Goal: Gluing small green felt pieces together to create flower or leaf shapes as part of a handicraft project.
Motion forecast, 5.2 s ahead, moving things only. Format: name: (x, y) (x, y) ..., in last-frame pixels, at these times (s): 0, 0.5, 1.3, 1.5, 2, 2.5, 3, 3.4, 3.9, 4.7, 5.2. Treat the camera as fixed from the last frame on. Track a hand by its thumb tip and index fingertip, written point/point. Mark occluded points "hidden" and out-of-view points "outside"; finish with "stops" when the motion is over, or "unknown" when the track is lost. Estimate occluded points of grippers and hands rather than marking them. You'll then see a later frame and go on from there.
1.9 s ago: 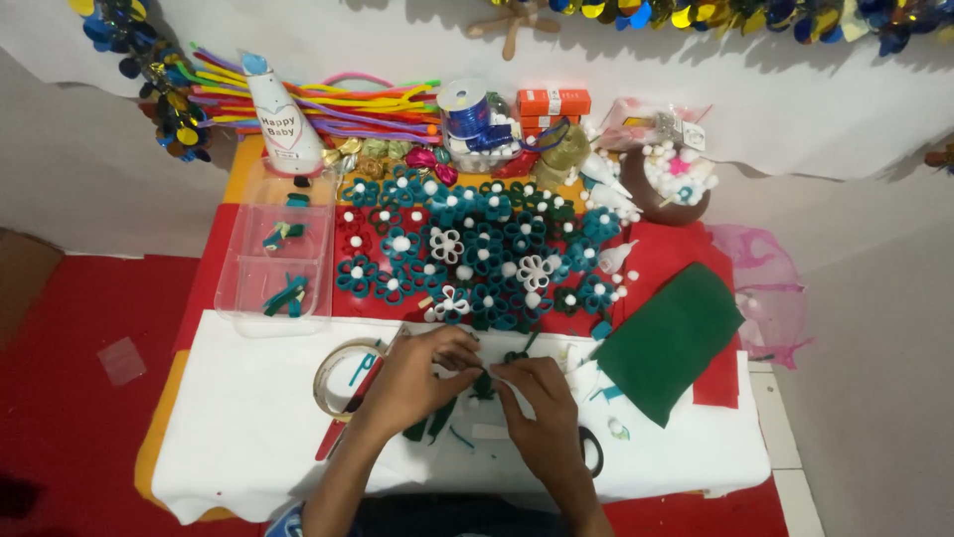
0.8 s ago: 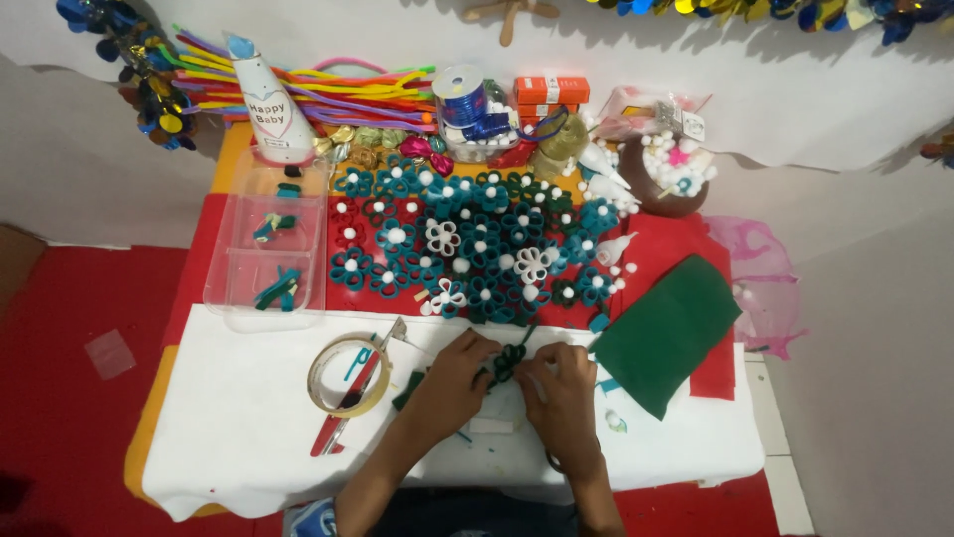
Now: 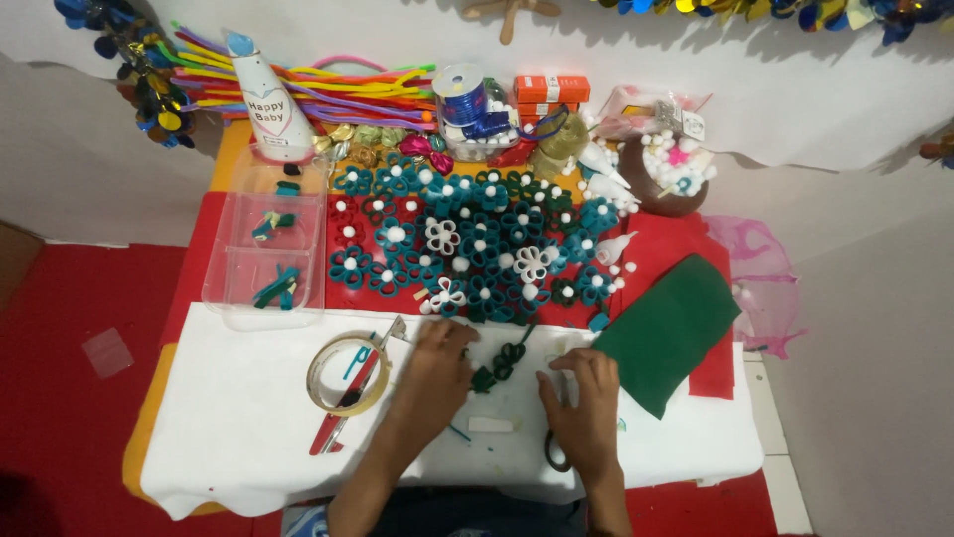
green felt petal loop: hidden hidden (526, 395) (523, 390) (523, 386) (517, 380) (515, 376) (534, 369) (532, 365) (522, 367) (521, 366)
green felt petal loop: hidden (466, 334) (466, 334) (466, 334) (466, 334) (466, 334) (466, 334) (466, 334) (466, 334) (476, 346) (500, 374)
left hand: (463, 361)/(476, 335) (471, 362)/(465, 348) (482, 379)/(485, 362) (480, 391)/(482, 365) (463, 376)/(461, 372) (486, 370)/(504, 365) (503, 366)/(500, 370) (471, 345)/(470, 324) (471, 349)/(465, 323) (477, 352)/(473, 334) (500, 368)/(495, 367)
right hand: (542, 376)/(551, 367) (523, 385)/(521, 373) (541, 388)/(532, 384) (536, 382)/(527, 380) (530, 389)/(531, 390) (523, 379)/(524, 380) (520, 377)/(521, 375) (544, 373)/(543, 374) (523, 374)/(540, 370) (528, 368)/(531, 360) (533, 380)/(535, 371)

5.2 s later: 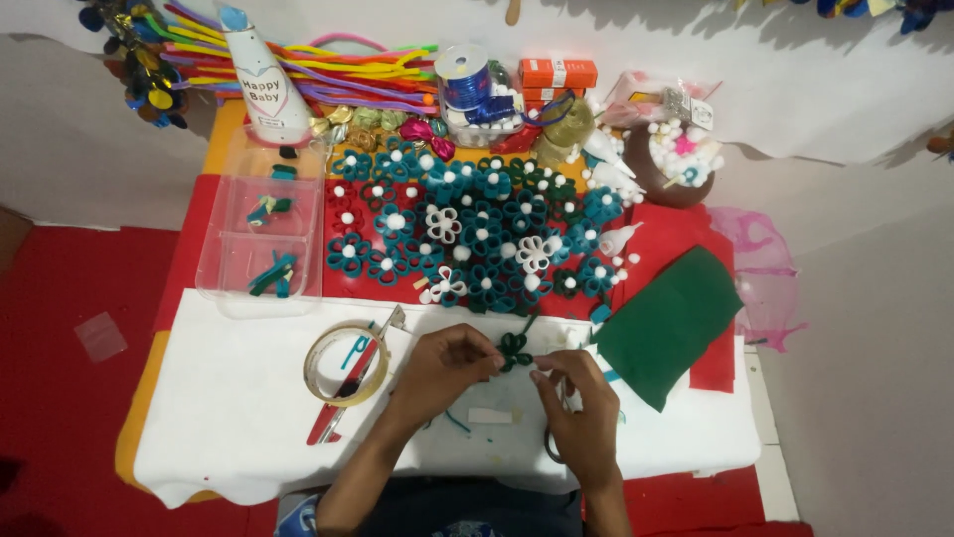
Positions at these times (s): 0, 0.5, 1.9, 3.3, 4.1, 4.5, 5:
green felt petal loop: (502, 365) (516, 386) (526, 373) (538, 390) (526, 358) (525, 357) hidden
left hand: (502, 359)/(497, 359) (514, 387)/(513, 382) (504, 372)/(507, 363) (522, 369)/(519, 375) (518, 364)/(509, 376) (515, 383)/(514, 338) (505, 374)/(516, 334)
right hand: (536, 372)/(538, 363) (532, 382)/(523, 384) (534, 379)/(526, 376) (555, 402)/(546, 395) (541, 364)/(532, 360) (536, 371)/(536, 353) (534, 364)/(531, 352)

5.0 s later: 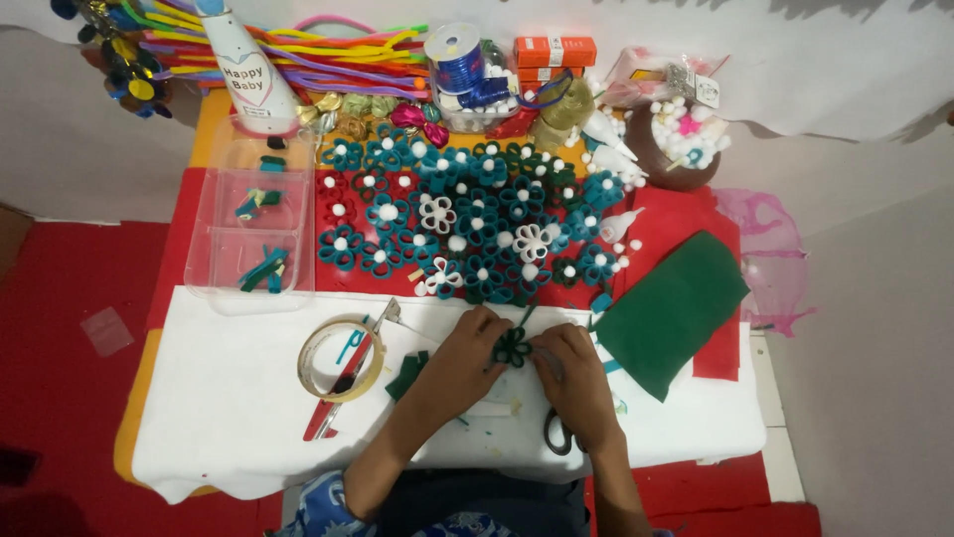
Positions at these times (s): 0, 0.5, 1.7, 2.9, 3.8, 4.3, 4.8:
small white glue bottle: (617, 227) (617, 227) (617, 227) (617, 227) (625, 219) (627, 322) (604, 345)
green felt petal loop: hidden hidden (446, 376) (525, 388) (524, 361) (531, 358) (535, 363)
left hand: (504, 364)/(515, 324) (507, 352)/(513, 326) (441, 368)/(442, 357) (518, 399)/(516, 395) (502, 354)/(504, 366) (517, 355)/(519, 360) (520, 359)/(525, 366)
right hand: (534, 354)/(531, 342) (526, 355)/(525, 340) (544, 362)/(542, 344) (523, 400)/(530, 389) (618, 225)/(634, 224) (646, 328)/(634, 303) (636, 346)/(617, 325)

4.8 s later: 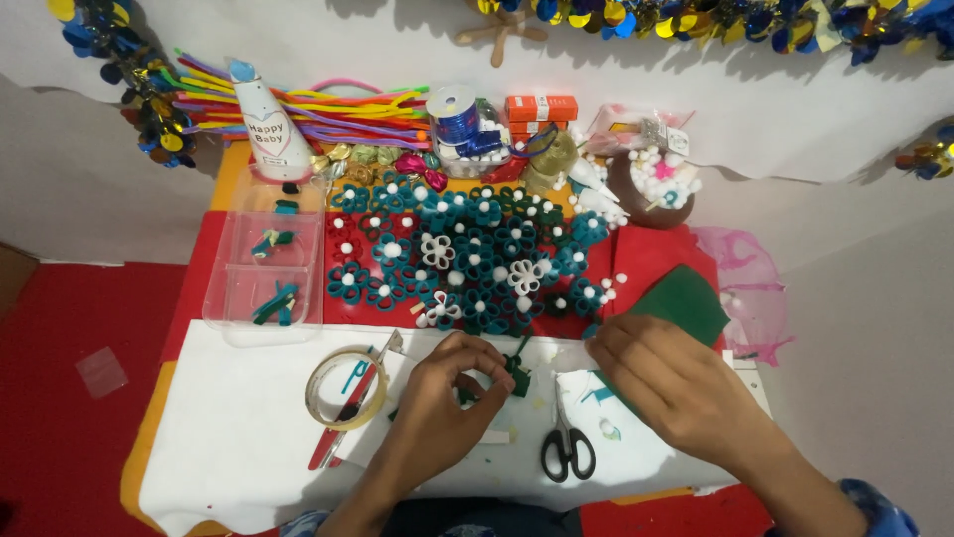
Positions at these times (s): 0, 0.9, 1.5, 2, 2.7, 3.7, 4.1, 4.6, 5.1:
small white glue bottle: (575, 359) (568, 366) (573, 363) (573, 369) (610, 245) stops
green felt petal loop: (520, 383) (524, 388) (526, 386) (526, 386) (520, 383) (541, 354) (535, 368) (560, 374) (552, 377)
left hand: (506, 380)/(511, 386) (513, 381)/(513, 390) (512, 384)/(516, 390) (515, 383)/(516, 391) (508, 382)/(506, 386) (502, 374)/(499, 362) (526, 389)/(518, 378) (526, 395)/(526, 387) (527, 403)/(529, 390)
right hand: (607, 363)/(589, 344) (594, 361)/(584, 357) (606, 359)/(591, 353) (605, 367)/(590, 360) (602, 247)/(618, 256) (549, 363)/(547, 360) (542, 377)/(540, 370) (562, 391)/(568, 381) (554, 394)/(554, 384)

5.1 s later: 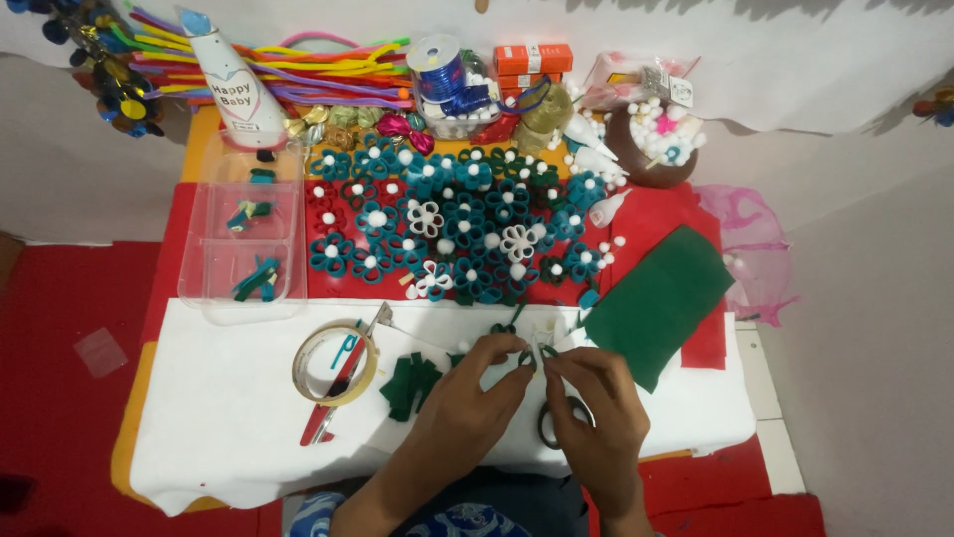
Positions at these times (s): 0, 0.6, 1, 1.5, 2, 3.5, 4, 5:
small white glue bottle: (605, 210) (605, 210) (605, 210) (605, 210) (605, 210) (605, 210) (605, 210) (615, 330)
green felt petal loop: (549, 354) (542, 356) (540, 359) (545, 365) (519, 378) stops
green felt petal loop: (526, 358) (525, 358) (526, 359) (530, 361) hidden (507, 372) stops
green felt petal loop: hidden hidden hidden hidden hidden (501, 358) (503, 356) (529, 354)
left hand: (523, 381)/(525, 368) (521, 368)/(514, 368) (522, 367)/(516, 371) (522, 368)/(524, 366) (513, 372)/(504, 377) (493, 357)/(503, 353) (498, 354)/(495, 365) (515, 363)/(515, 356)
right hand: (551, 370)/(551, 361) (548, 371)/(548, 364) (544, 374)/(544, 366) (548, 380)/(556, 367) (533, 400)/(542, 368) (539, 383)/(533, 364) (603, 273)/(615, 268) (635, 338)/(631, 318)

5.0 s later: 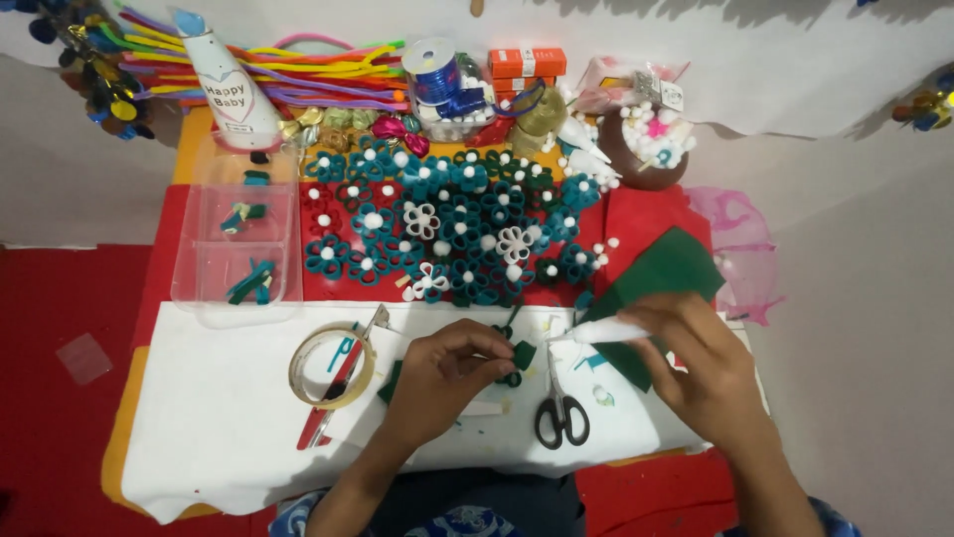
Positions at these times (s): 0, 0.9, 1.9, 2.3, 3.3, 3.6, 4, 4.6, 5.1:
small white glue bottle: (608, 330) (592, 341) (587, 344) (588, 344) (610, 216) (594, 213) stops
green felt petal loop: (523, 355) (529, 360) (531, 360) (528, 363) (480, 362) (483, 363) (486, 342) hidden hidden
left hand: (509, 363)/(509, 356) (519, 366)/(518, 361) (520, 367)/(519, 362) (518, 369)/(516, 366) (473, 365)/(473, 362) (477, 362)/(475, 370) (489, 351)/(485, 363) (484, 349)/(491, 356) (482, 352)/(493, 354)
right hand: (628, 338)/(624, 318) (623, 342)/(609, 327) (618, 350)/(610, 332) (621, 347)/(610, 329) (603, 221)/(619, 222) (593, 220)/(601, 218) (597, 285)/(614, 270) (586, 344)/(593, 332) (563, 370)/(564, 350)

